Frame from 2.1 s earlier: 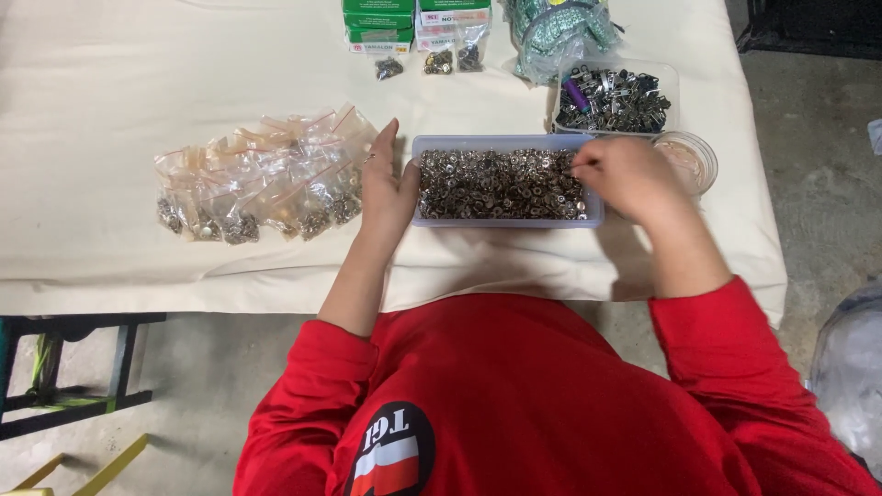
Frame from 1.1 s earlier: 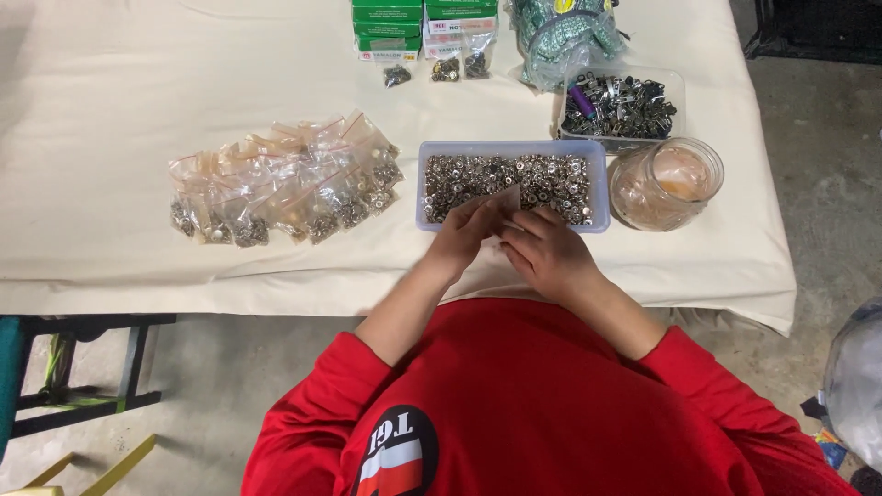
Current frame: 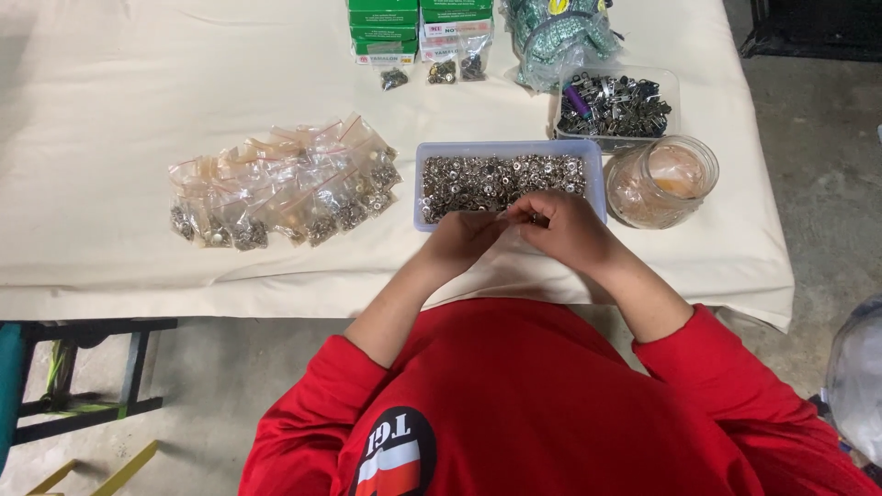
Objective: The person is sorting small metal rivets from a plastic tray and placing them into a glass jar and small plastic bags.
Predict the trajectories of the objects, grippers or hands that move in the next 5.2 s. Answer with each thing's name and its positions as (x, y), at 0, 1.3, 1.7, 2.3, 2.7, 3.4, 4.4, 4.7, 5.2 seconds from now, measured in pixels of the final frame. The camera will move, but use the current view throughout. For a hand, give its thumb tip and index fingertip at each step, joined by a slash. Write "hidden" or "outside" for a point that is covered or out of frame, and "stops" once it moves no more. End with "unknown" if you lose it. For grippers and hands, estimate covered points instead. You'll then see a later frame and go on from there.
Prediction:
small clear plastic zip bag: (506, 223) (489, 272) (490, 270) (484, 250) (464, 173) (475, 182) stops
handful of small metal rivets: hidden hidden hidden hidden hidden (519, 175) (505, 165) stops
left hand: (497, 223)/(506, 218) (501, 271)/(516, 257) (495, 282)/(514, 262) (487, 261)/(503, 238) (479, 187)/(469, 151) (488, 197)/(479, 163) (491, 199)/(483, 166) stops
right hand: (517, 231)/(511, 220) (497, 273)/(484, 273) (489, 274)/(492, 287) (498, 242)/(490, 247) (510, 216)/(493, 180) (513, 188)/(513, 176) (496, 178)/(492, 162) stops

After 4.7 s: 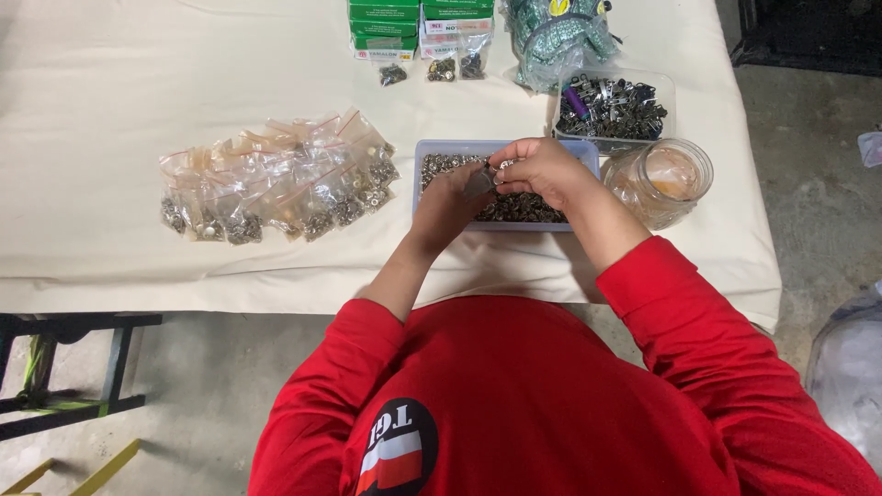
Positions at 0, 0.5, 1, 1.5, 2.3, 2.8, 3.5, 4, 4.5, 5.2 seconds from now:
right hand: (499, 175)/(494, 161) (498, 171)/(490, 158) (509, 177)/(499, 162) (501, 178)/(488, 165) (496, 172)/(487, 162) (501, 171)/(490, 158) (502, 171)/(492, 160) (498, 168)/(492, 160) (506, 169)/(496, 157) (514, 164)/(500, 151)

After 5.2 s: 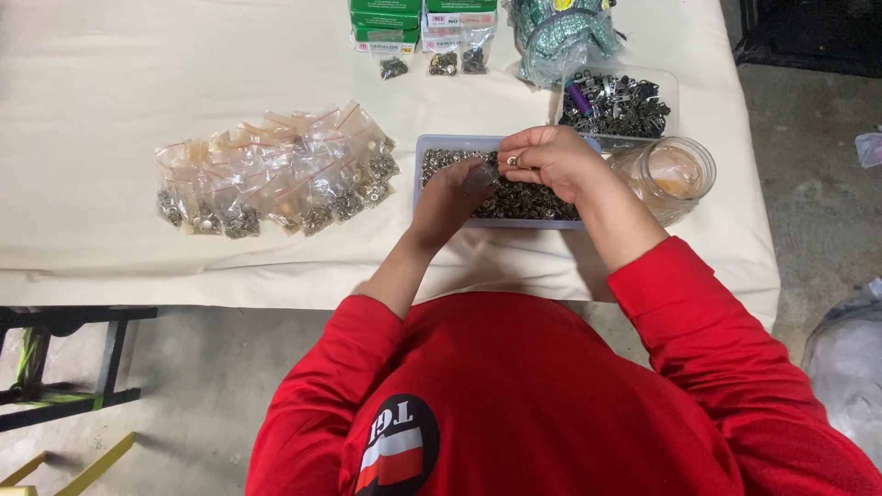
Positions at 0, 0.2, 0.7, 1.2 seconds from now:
handful of small metal rivets: (511, 161) (490, 166) (502, 163) (500, 161)
right hand: (515, 160)/(502, 146) (498, 169)/(487, 156) (513, 167)/(497, 149) (501, 157)/(495, 146)

